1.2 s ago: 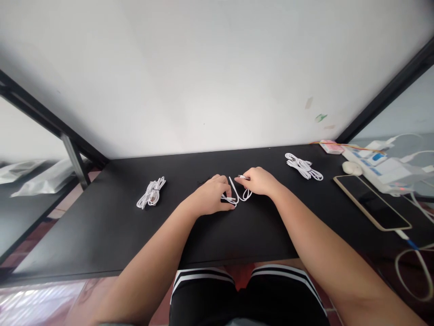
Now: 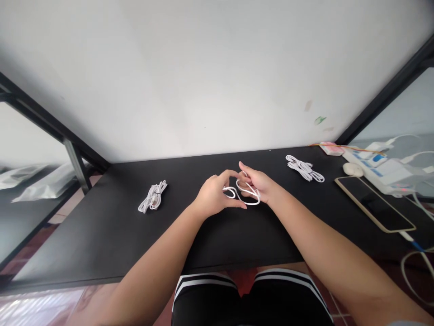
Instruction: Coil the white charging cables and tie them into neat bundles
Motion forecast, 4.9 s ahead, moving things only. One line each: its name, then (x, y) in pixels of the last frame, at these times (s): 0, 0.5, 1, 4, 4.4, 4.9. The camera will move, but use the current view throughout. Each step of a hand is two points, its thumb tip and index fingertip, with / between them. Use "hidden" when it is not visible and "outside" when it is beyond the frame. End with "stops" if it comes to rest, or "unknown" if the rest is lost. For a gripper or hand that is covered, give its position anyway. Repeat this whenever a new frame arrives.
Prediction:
white charging cable: (243, 192) (227, 181) (222, 178) hidden (215, 169) (228, 176)
left hand: (247, 207)/(238, 179) (232, 176)/(226, 191) (223, 170)/(222, 179) unknown
right hand: (239, 162)/(250, 180) (236, 162)/(235, 179) (232, 170)/(232, 180) (229, 171)/(228, 170) (233, 164)/(233, 163) (234, 164)/(234, 163)

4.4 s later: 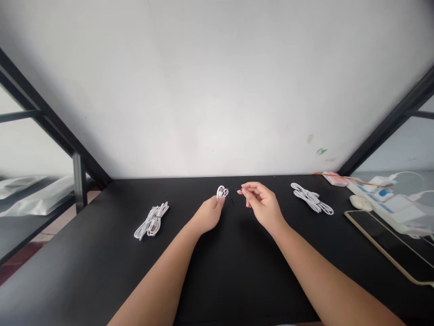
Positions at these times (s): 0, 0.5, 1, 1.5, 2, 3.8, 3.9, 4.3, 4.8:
white charging cable: (222, 194) (235, 202) (228, 194) (224, 194) (228, 193) hidden (231, 197) (229, 197) hidden
black twist tie: (234, 190) (231, 185) (227, 200) (225, 199) (225, 200) hidden hidden hidden hidden
left hand: (225, 197)/(221, 209) (237, 206)/(234, 217) (225, 191)/(227, 208) (222, 185)/(226, 205) (226, 188)/(224, 208) unknown
right hand: (243, 190)/(241, 190) (245, 191)/(244, 190) (234, 202)/(234, 202) (234, 201)/(238, 200) (233, 206)/(231, 191) (235, 202)/(237, 211) (235, 202)/(237, 211) (232, 207)/(233, 214) (233, 207)/(233, 212)

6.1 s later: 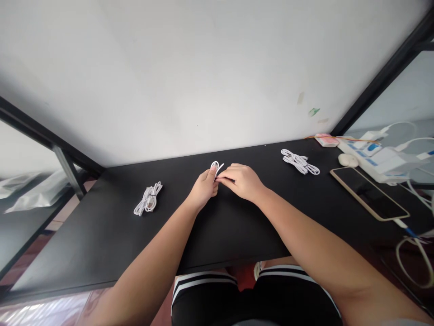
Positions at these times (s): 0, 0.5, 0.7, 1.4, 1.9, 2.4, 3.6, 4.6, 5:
right hand: (220, 179)/(218, 183) (220, 169)/(224, 178) (220, 171)/(223, 178) (222, 176)/(217, 177) (220, 177)/(220, 181) (222, 179)/(217, 176) (221, 176)/(220, 172) (223, 180)/(214, 178) (218, 180)/(215, 176)

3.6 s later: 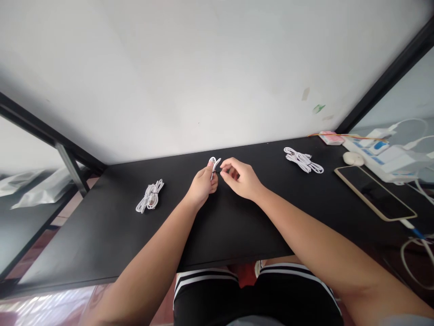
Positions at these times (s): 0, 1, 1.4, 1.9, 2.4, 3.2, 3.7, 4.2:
white charging cable: (214, 166) (214, 165) (215, 165) (220, 167) (218, 165) (200, 172) (166, 187) (165, 191)
black twist tie: (215, 172) (215, 172) (216, 173) (222, 173) (220, 175) (198, 174) (165, 189) (165, 191)
left hand: (214, 159)/(214, 175) (215, 160)/(215, 175) (216, 160)/(216, 175) (219, 163)/(219, 177) (217, 163)/(216, 176) (201, 178)/(197, 178) (169, 191)/(160, 189) (219, 172)/(214, 166)
right hand: (222, 174)/(222, 171) (224, 178)/(215, 176) (220, 178)/(217, 174) (221, 169)/(226, 180) (221, 173)/(230, 181) (230, 168)/(232, 176) (229, 170)/(234, 177) (234, 169)/(233, 167)

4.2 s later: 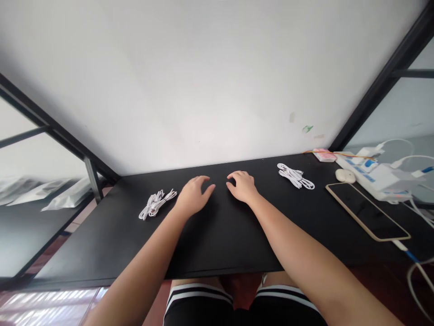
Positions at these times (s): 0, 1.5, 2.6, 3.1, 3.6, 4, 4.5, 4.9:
white charging cable: (290, 171) (290, 171) (290, 171) (279, 166) (266, 154) (236, 169) (238, 174) (228, 178)
left hand: (212, 185)/(209, 180) (221, 194)/(215, 180) stops
right hand: (228, 183)/(227, 181) (227, 189)/(229, 177) (240, 177)/(242, 171) (276, 167)/(286, 164) (265, 152)/(268, 151) (237, 162)/(240, 164) (237, 166)/(239, 168) (229, 172)/(233, 172)

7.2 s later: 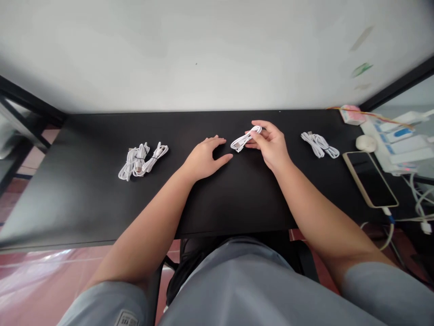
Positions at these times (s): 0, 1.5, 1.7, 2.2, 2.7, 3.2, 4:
white charging cable: (245, 139) (237, 143) (233, 145) (231, 145) (231, 146) (230, 144) (231, 153)
left hand: (230, 157)/(228, 143) (231, 157)/(230, 142) (229, 155)/(231, 144) (225, 151)/(228, 143) (229, 152)/(223, 138) (229, 152)/(224, 140) (225, 150)/(224, 154)
right hand: (251, 133)/(251, 124) (244, 136)/(247, 131) (240, 140)/(243, 135) (236, 144)/(235, 142) (234, 151)/(232, 147) (233, 153)/(231, 145) (234, 156)/(238, 158)

